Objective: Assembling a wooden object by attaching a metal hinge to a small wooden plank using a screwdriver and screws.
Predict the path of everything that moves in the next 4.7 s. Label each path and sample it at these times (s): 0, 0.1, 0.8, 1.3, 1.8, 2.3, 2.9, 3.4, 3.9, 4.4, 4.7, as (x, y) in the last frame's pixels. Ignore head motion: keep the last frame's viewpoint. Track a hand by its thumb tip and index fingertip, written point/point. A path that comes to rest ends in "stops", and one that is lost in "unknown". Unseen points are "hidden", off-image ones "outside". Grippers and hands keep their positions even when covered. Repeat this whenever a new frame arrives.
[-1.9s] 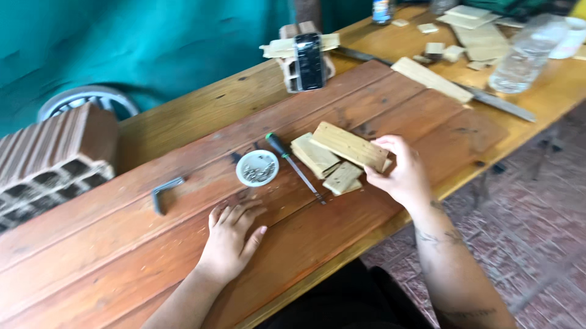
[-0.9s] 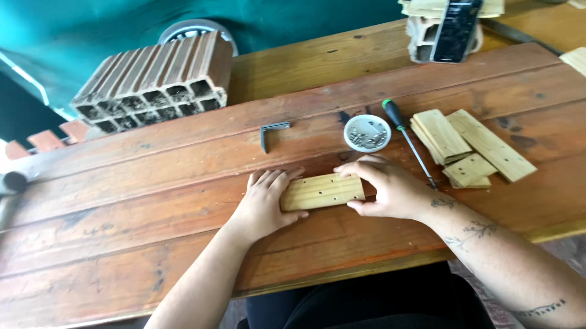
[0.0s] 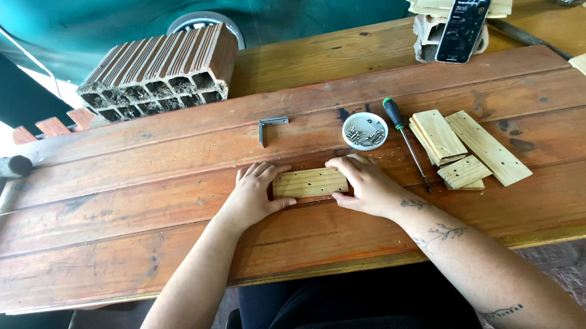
wooden plank with drilled holes: (310, 183) (311, 183) (307, 182) (307, 182) (307, 182) (307, 182) (307, 182) (307, 182) (307, 189) (318, 192) (321, 200)
metal L-shaped bracket: (268, 122) (268, 122) (271, 121) (269, 125) (282, 136) (280, 167) (286, 169) (280, 174) (283, 179) (293, 183) (294, 188)
left hand: (292, 203)/(289, 166) (294, 190)/(288, 161) (268, 141)/(258, 129) (259, 131)/(253, 130) (273, 126)/(268, 127) (269, 146)/(267, 145) (277, 169)/(271, 161) (275, 182)/(274, 169) (277, 187)/(279, 174) (287, 193)/(286, 178) (288, 199)/(286, 186)
right hand: (334, 194)/(327, 164) (334, 195)/(326, 164) (333, 196)/(328, 165) (332, 196)/(327, 165) (332, 195)/(329, 173) (314, 187)/(307, 163) (302, 173)/(297, 163) (301, 176)/(297, 170) (305, 202)/(301, 176) (317, 206)/(313, 180) (319, 214)/(315, 187)

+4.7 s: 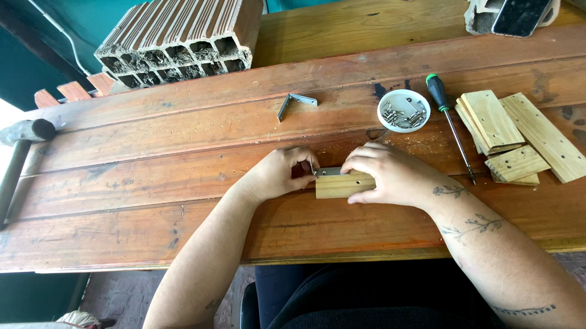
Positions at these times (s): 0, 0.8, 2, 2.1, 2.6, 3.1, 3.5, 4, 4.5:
small metal screw: hidden hidden hidden hidden hidden hidden hidden (385, 143) (389, 158)
right hand: (348, 200)/(345, 170) (351, 204)/(348, 171) (375, 148)/(372, 140) (388, 129)/(385, 126) (397, 123)/(391, 121) (393, 129)/(391, 125) (385, 123)/(385, 122) (389, 145)/(384, 138) (396, 154)/(390, 151)

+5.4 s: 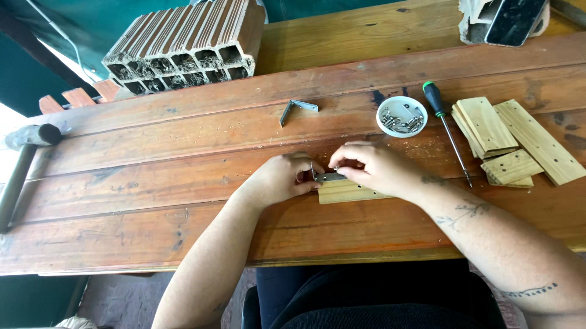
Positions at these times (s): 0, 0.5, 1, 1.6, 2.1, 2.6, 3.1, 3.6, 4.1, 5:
green and black screwdriver: (445, 124) (445, 124) (445, 124) (445, 124) (445, 124) (445, 124) (446, 114) (445, 119) (369, 90) (379, 118)
small metal screw: (335, 169) (324, 176) (325, 177) hidden hidden (326, 176) stops
right hand: (341, 168)/(333, 164) (326, 176)/(324, 172) (329, 176)/(328, 174) (331, 176)/(330, 177) (331, 176)/(332, 176) (397, 124)/(399, 115) (429, 135)/(437, 117) (438, 125)/(446, 104) (373, 110)/(360, 89) (353, 124)/(340, 134)

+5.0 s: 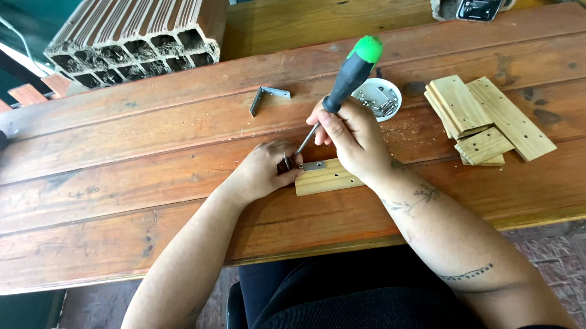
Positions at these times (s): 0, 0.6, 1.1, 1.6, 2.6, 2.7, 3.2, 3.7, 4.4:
green and black screwdriver: (330, 108) (328, 102) (321, 116) (304, 122) (299, 115) (297, 116) (296, 116) (300, 114) (292, 111)
right hand: (323, 111)/(311, 122) (325, 108)/(314, 123) (315, 121)/(307, 131) (298, 126)/(298, 134) (297, 129)/(296, 127) (296, 130)/(295, 126) (293, 131)/(294, 124) (291, 133)/(299, 126) (290, 136)/(291, 126)

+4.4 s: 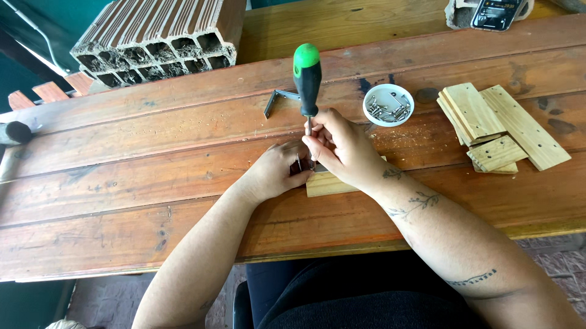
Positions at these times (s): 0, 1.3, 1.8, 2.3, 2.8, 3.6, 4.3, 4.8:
green and black screwdriver: (309, 113) (301, 116) (304, 109) (312, 104) (309, 107) (309, 107) (328, 121) (344, 120)
right hand: (305, 139)/(306, 128) (308, 144)/(303, 133) (306, 141)/(311, 137) (308, 142)/(305, 137) (307, 148)/(306, 145) (302, 146)/(313, 147) (304, 147)/(303, 120) (303, 128)/(305, 104)

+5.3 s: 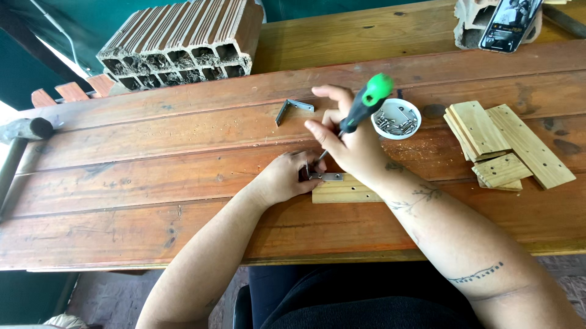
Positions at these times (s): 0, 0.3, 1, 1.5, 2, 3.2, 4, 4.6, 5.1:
green and black screwdriver: (347, 127) (347, 124) (319, 131) (324, 116) (324, 120) (314, 129) (315, 131) (316, 133) (323, 127)
left hand: (321, 184)/(320, 168) (321, 184)/(321, 169) (322, 182)/(317, 171) (320, 179)/(317, 170) (319, 184)/(318, 175) (319, 190)/(324, 180) stops
right hand: (309, 124)/(315, 91) (314, 119)/(313, 99) (295, 129)/(289, 127) (313, 121)/(303, 99) (314, 128)/(333, 66) (310, 121)/(307, 71) (303, 127)/(308, 73) (319, 112)/(311, 76) (304, 111)/(322, 67)

